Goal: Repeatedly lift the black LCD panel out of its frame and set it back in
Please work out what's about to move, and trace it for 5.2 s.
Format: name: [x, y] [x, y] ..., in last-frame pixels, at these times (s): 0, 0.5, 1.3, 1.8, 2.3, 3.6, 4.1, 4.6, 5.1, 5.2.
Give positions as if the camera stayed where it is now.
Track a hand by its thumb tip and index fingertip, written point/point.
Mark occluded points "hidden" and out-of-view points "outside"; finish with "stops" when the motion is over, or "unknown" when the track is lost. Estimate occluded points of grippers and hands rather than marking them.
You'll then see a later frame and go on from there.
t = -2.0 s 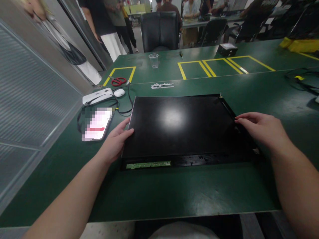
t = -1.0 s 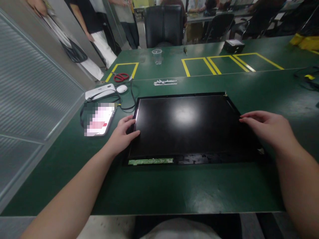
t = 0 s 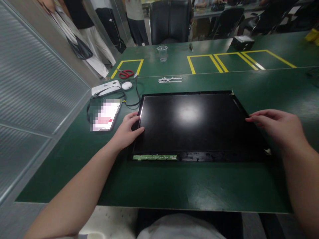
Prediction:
left hand: [143, 128]/[143, 118] [144, 128]/[143, 119] [148, 131]/[147, 119] [148, 150]/[155, 131] [148, 150]/[157, 139] [150, 167]/[159, 134] [151, 166]/[159, 134] [151, 166]/[160, 135] [148, 137]/[156, 133] [149, 137]/[154, 135]
right hand: [251, 118]/[251, 117] [249, 119]/[249, 119] [248, 119]/[249, 119] [247, 119]/[247, 118] [237, 124]/[229, 119] stops

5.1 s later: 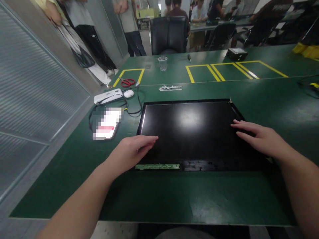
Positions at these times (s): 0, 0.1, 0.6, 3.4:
left hand: [151, 146]/[158, 141] [152, 146]/[157, 144] [145, 134]/[147, 130] [143, 129]/[136, 119]
right hand: [236, 133]/[229, 127] [236, 133]/[229, 127] [235, 134]/[228, 127] [239, 128]/[235, 124]

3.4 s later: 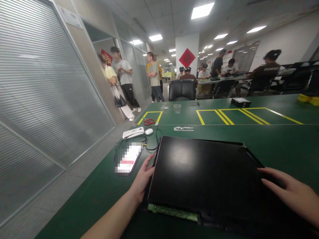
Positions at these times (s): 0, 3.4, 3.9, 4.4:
black LCD panel: [208, 171] hidden hidden [307, 156]
left hand: [160, 166]/[154, 155] [168, 186]/[170, 169] stops

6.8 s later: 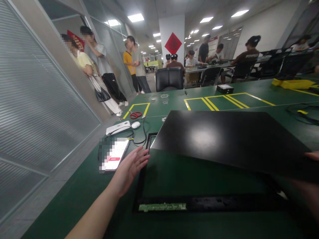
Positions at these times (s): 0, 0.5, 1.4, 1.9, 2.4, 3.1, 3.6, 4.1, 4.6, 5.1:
black LCD panel: [227, 138] [201, 156] [185, 158] [190, 158] stops
left hand: [139, 150]/[143, 147] [140, 157]/[143, 148] [133, 156]/[134, 147] [143, 159]/[143, 149] [146, 159]/[146, 150] [149, 160]/[148, 151] stops

